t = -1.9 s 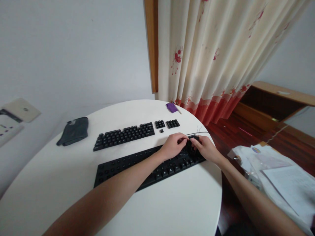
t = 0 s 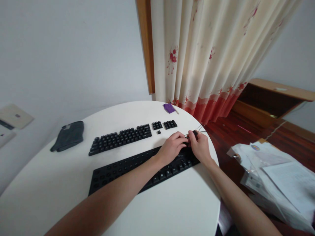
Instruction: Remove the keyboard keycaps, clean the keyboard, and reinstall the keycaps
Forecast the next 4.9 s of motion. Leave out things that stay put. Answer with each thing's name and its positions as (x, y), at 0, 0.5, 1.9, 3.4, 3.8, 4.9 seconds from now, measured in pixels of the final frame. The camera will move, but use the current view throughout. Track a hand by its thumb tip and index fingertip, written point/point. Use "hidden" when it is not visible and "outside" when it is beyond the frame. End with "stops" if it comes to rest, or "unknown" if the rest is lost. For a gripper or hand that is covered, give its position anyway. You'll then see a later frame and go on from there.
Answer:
wire keycap puller with black handle: (195, 133) (197, 133) (197, 133) (200, 132) (211, 136) (208, 135)
black keycap: (186, 138) (168, 128) hidden hidden hidden hidden
left hand: (186, 144)/(191, 144) (173, 130)/(173, 127) (170, 132)/(166, 133) (170, 132)/(166, 133) (170, 128)/(166, 133) (178, 130)/(179, 132)
right hand: (190, 130)/(189, 139) (192, 129)/(190, 138) (192, 130)/(190, 139) (195, 129)/(192, 137) (204, 135)/(200, 141) (201, 133)/(198, 139)

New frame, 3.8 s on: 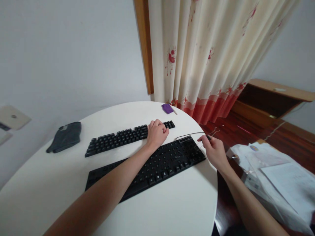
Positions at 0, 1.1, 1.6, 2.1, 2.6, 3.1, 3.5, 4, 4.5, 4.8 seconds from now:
wire keycap puller with black handle: (208, 138) (205, 137) (190, 130) (190, 131) (191, 132) (191, 132) (194, 131) stops
black keycap: hidden hidden (177, 136) (177, 134) (179, 135) (180, 135) (175, 127) (170, 130) stops
left hand: (168, 129)/(164, 134) (175, 131)/(176, 133) (179, 139)/(182, 133) (180, 138)/(182, 135) (179, 137)/(182, 135) (180, 137)/(181, 135) (176, 129)/(176, 127) (173, 133)/(173, 132) (172, 132)/(172, 129) (171, 131)/(170, 125)
right hand: (201, 136)/(198, 142) (198, 134)/(195, 141) (184, 129)/(183, 136) (184, 130)/(182, 134) (185, 130)/(182, 133) (186, 129)/(182, 132) (189, 128)/(185, 131) stops

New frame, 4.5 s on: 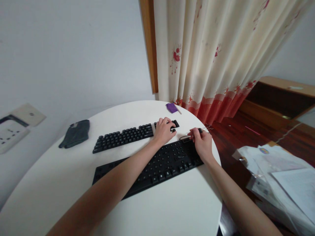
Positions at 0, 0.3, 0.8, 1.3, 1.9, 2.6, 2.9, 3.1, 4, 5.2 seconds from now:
wire keycap puller with black handle: (199, 130) (199, 131) (199, 131) (221, 135) (213, 145) (214, 142) (204, 124) (192, 121) (193, 125) (201, 125)
black keycap: hidden hidden hidden hidden hidden (201, 153) (190, 130) (181, 126) (181, 129) (176, 129)
left hand: (175, 131)/(175, 128) (175, 130)/(174, 124) (173, 130)/(172, 120) (172, 130)/(172, 120) (174, 127)/(173, 120) (172, 125)/(175, 121) (181, 129)/(182, 126) (181, 129)/(182, 124) (183, 131)/(184, 129) (178, 129)/(179, 129)
right hand: (194, 127)/(190, 132) (194, 127)/(190, 132) (194, 127)/(190, 132) (218, 133)/(210, 135) (206, 143)/(206, 148) (207, 138)/(205, 147) (198, 121)/(194, 127) (188, 117)/(185, 123) (189, 122)/(185, 127) (197, 120)/(191, 126)

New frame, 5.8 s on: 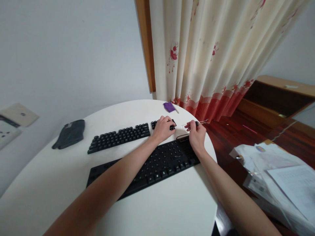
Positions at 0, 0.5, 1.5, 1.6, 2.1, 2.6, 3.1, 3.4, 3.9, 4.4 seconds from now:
wire keycap puller with black handle: (196, 124) (197, 124) (209, 147) (207, 150) (205, 154) (213, 144) (183, 127) (181, 126) stops
left hand: (175, 129)/(175, 127) (174, 129)/(175, 120) (174, 125)/(177, 124) (174, 125)/(177, 124) (173, 124)/(176, 123) (167, 119)/(170, 119) stops
right hand: (193, 120)/(187, 125) (193, 120)/(187, 125) (202, 144)/(204, 150) (199, 148)/(205, 156) (200, 153)/(205, 157) (205, 142)/(207, 147) (180, 129)/(183, 129) (178, 130)/(182, 130) (178, 132)/(181, 132) (178, 132)/(180, 132)

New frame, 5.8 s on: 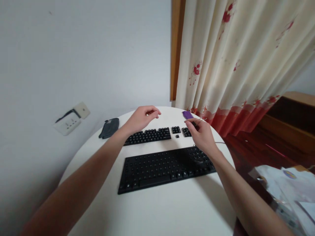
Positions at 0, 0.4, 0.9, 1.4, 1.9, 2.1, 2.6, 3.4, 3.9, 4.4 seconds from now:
wire keycap puller with black handle: (195, 125) (151, 149) (127, 171) (128, 181) (130, 181) (119, 192) (125, 183) (145, 151) (150, 146) (154, 145)
black keycap: (122, 189) (122, 189) (122, 189) (122, 189) (122, 189) (123, 185) (127, 175) (133, 160) (140, 150) (121, 139)
left hand: (159, 113)/(161, 116) (134, 156)/(132, 160) (137, 144)/(138, 147) (137, 144)/(138, 148) (135, 143)/(136, 147) (135, 143)/(136, 147) (135, 143)/(136, 146) (133, 141)/(137, 144) (141, 156)/(144, 146) (124, 142)/(124, 137)
right hand: (187, 122)/(185, 124) (145, 151)/(144, 155) (122, 175)/(120, 178) (116, 190)/(122, 193) (121, 187)/(124, 193) (111, 196)/(118, 195) (116, 191)/(121, 194) (136, 150)/(137, 157) (143, 143)/(143, 149) (147, 141)/(147, 146)

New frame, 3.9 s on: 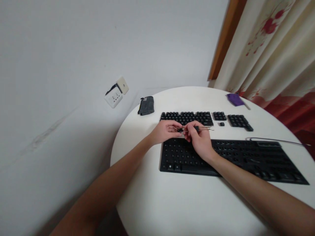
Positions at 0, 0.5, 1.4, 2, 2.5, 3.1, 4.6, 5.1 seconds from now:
black keycap: (180, 130) (158, 115) (158, 129) (157, 127) (158, 128) (160, 127) stops
left hand: (183, 137)/(183, 127) (162, 118)/(161, 114) (158, 134)/(156, 128) (158, 131)/(156, 128) (158, 132)/(156, 129) (160, 131)/(157, 129) stops

